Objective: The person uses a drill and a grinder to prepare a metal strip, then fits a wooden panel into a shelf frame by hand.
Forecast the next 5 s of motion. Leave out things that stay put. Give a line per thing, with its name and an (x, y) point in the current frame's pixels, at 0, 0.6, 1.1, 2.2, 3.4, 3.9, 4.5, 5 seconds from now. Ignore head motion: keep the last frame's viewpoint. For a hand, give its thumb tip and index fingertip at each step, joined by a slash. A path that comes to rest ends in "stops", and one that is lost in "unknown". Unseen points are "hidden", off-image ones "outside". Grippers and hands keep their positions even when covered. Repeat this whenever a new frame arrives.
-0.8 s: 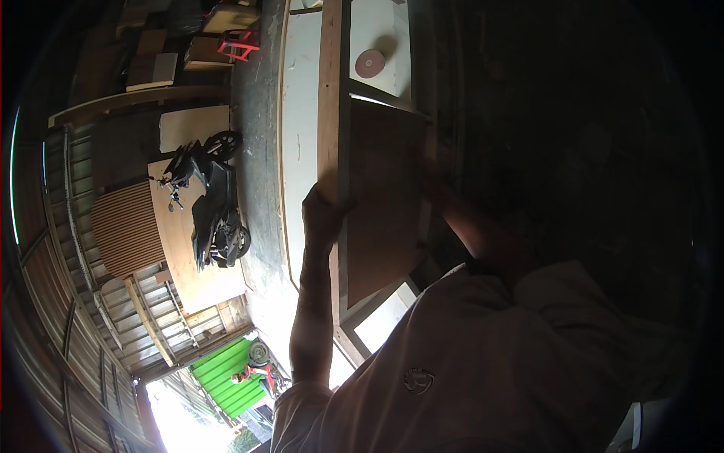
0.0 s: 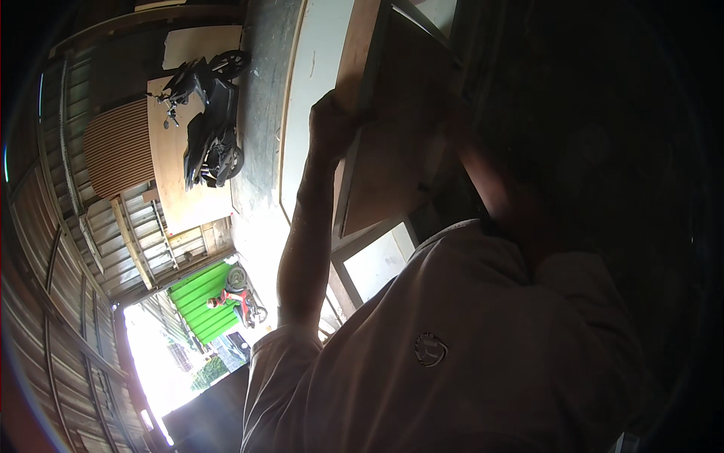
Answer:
left hand: (367, 115)/(356, 94) (370, 111)/(355, 86) (363, 115)/(353, 93) (374, 93)/(367, 65) (371, 94)/(366, 65) (376, 91)/(371, 66) (374, 91)/(367, 69) (378, 99)/(356, 69)
right hand: (436, 87)/(432, 85) (430, 93)/(426, 81) (429, 107)/(425, 101) (446, 101)/(441, 90) (438, 103)/(432, 95) (441, 99)/(436, 93) (441, 100)/(436, 91) (441, 106)/(434, 94)

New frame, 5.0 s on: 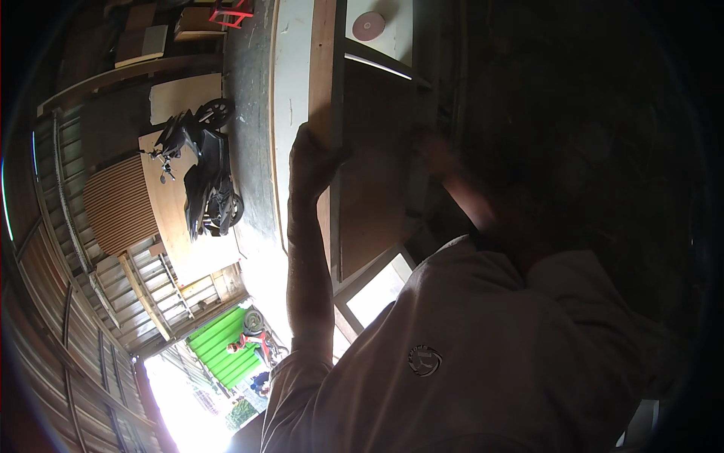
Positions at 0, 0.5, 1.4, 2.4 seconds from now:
right hand: (414, 137)/(405, 127) (410, 136)/(406, 130) (412, 129)/(407, 118) (400, 132)/(403, 128)

